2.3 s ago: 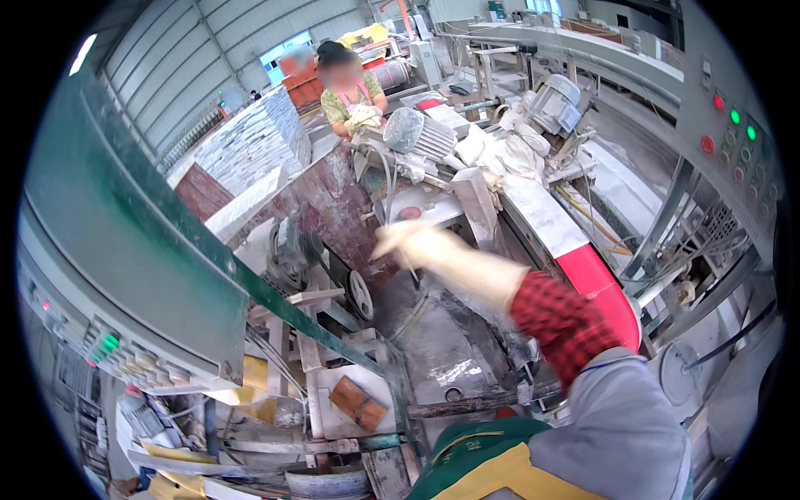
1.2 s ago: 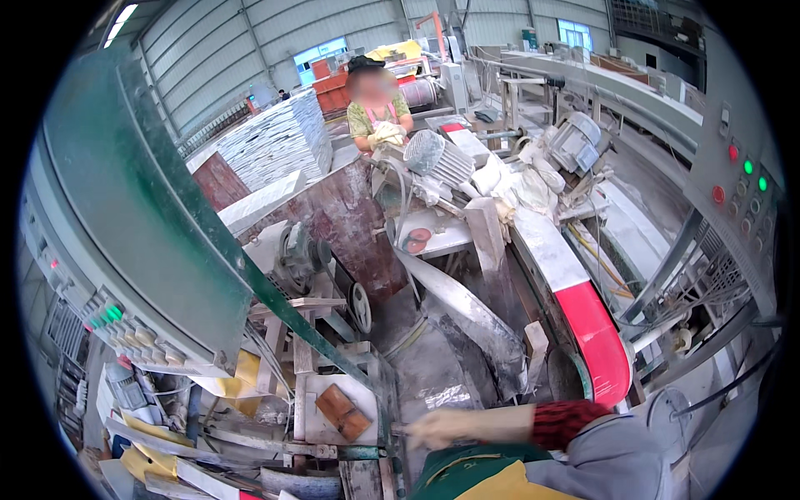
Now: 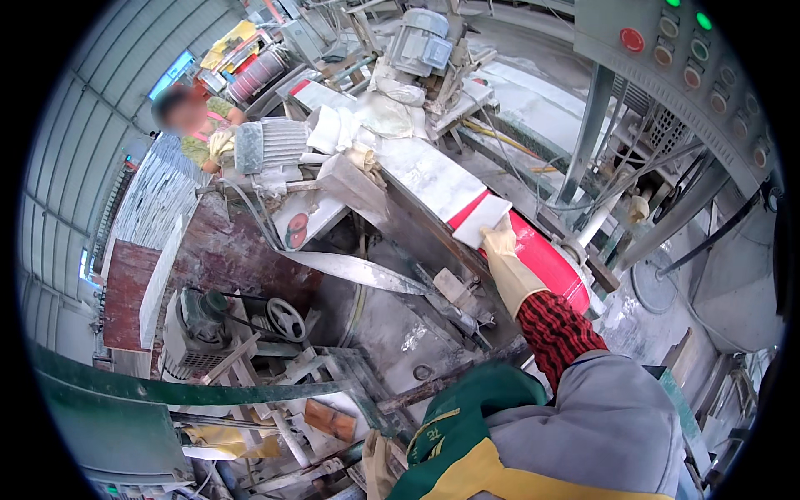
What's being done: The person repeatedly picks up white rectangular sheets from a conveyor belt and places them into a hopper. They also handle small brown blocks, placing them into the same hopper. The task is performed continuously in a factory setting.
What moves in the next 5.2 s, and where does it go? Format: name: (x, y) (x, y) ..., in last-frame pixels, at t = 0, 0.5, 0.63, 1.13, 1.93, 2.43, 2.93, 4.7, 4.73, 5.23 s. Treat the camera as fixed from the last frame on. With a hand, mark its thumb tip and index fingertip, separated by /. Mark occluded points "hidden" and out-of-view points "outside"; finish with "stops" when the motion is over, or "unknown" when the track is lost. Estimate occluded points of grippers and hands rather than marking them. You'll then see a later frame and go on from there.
white rectangular tile: (481, 220) (476, 210) (471, 207) (460, 210) (460, 210) (460, 210) (460, 210) hidden hidden hidden
white rectangular tile: hidden hidden hidden hidden hidden hidden (448, 297) (471, 219) stops
left hand: (382, 439)/(377, 432) (377, 447)/(373, 440) (373, 457)/(370, 451) outside outside (337, 481)/(311, 471) (454, 376)/(439, 336) outside outside outside
right hand: (477, 227)/(496, 207) (471, 217)/(496, 202) (478, 215)/(491, 199) (462, 235)/(467, 219) (428, 374)/(428, 369) (399, 405)/(393, 402) (452, 304)/(465, 273) (381, 411)/(378, 404) (382, 412)/(379, 404) (430, 386)/(430, 379)

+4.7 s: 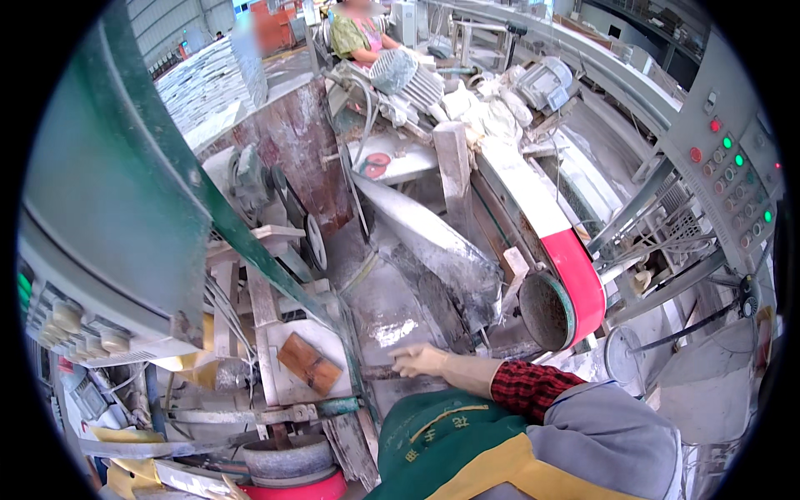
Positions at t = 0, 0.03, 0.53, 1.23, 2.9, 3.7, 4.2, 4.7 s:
left hand: (226, 486)/(208, 486) (227, 486)/(209, 486) (224, 484)/(214, 488) (299, 453)/(276, 441) (360, 392)/(346, 378) (218, 476)/(202, 482) (228, 479)/(212, 481) (226, 479)/(209, 478)
right hand: (399, 360)/(393, 354) (399, 361)/(393, 355) (444, 355)/(442, 350) (408, 367)/(399, 360) (540, 245)/(543, 235) (410, 343)/(398, 331) (430, 357)/(419, 347) (411, 383)/(403, 371)

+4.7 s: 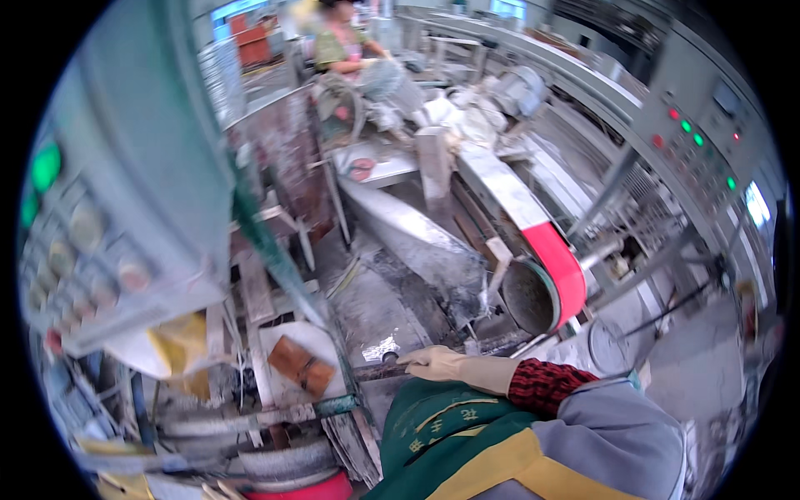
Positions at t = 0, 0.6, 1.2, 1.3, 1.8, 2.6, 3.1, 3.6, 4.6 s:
white rectangular tile: hidden hidden hidden hidden (522, 238) (542, 232) (541, 216) stops
left hand: (221, 483)/(203, 482) (224, 480)/(208, 477) (299, 467)/(277, 465) (333, 429)/(310, 420) (505, 313)/(504, 277) (406, 376)/(392, 358) (337, 399)/(330, 393) (251, 483)/(233, 487) (264, 483)/(251, 487)
right hand: (414, 369)/(404, 359) (421, 370)/(409, 363) (425, 361)/(412, 352) (417, 359)/(403, 351) (488, 285)/(489, 265) (535, 244)/(543, 242) (520, 248)/(520, 241) (441, 359)/(437, 349) (463, 365)/(457, 358)

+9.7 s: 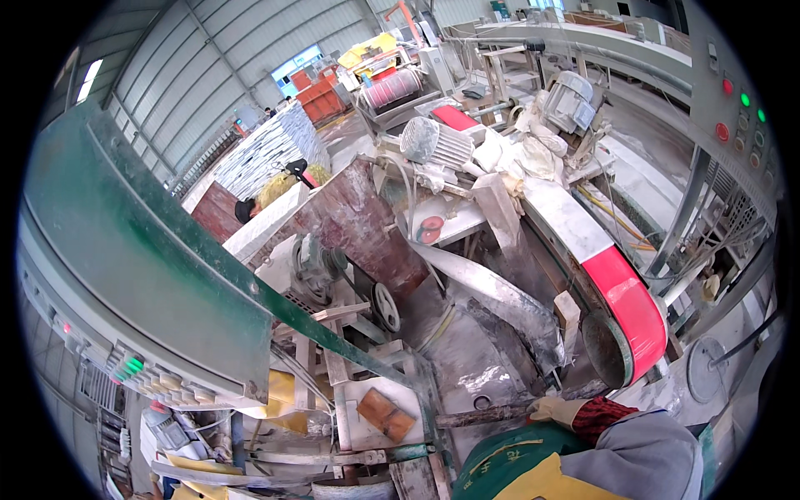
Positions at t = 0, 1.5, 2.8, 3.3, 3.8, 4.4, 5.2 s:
white rectangular tile: hidden hidden hidden hidden (554, 317) (613, 258) (605, 264)
left hand: outside (457, 426)/(448, 413) outside outside (526, 398)/(522, 363) (462, 438)/(451, 422) (385, 456)/(377, 448)
right hand: (528, 419)/(525, 411) (605, 271)/(618, 261) (486, 389)/(481, 378) (475, 412)/(467, 405) (527, 348)/(537, 323) (594, 274)/(608, 261) (625, 273)/(623, 264)

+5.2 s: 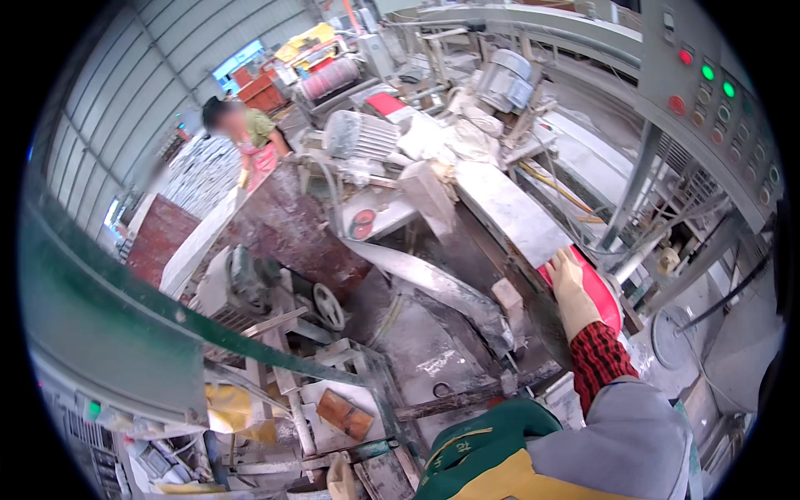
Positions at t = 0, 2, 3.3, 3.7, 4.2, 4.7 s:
white rectangular tile: hidden (379, 417) (560, 256) (551, 255) stops
left hand: (344, 458)/(337, 450) (405, 427)/(375, 408) (377, 439)/(370, 428) (284, 490)/(262, 499) outside outside
right hand: (574, 253)/(571, 244) (403, 411)/(396, 396) (579, 259)/(577, 250) (470, 316)/(472, 301) (439, 373)/(436, 360) (438, 387)/(433, 376)

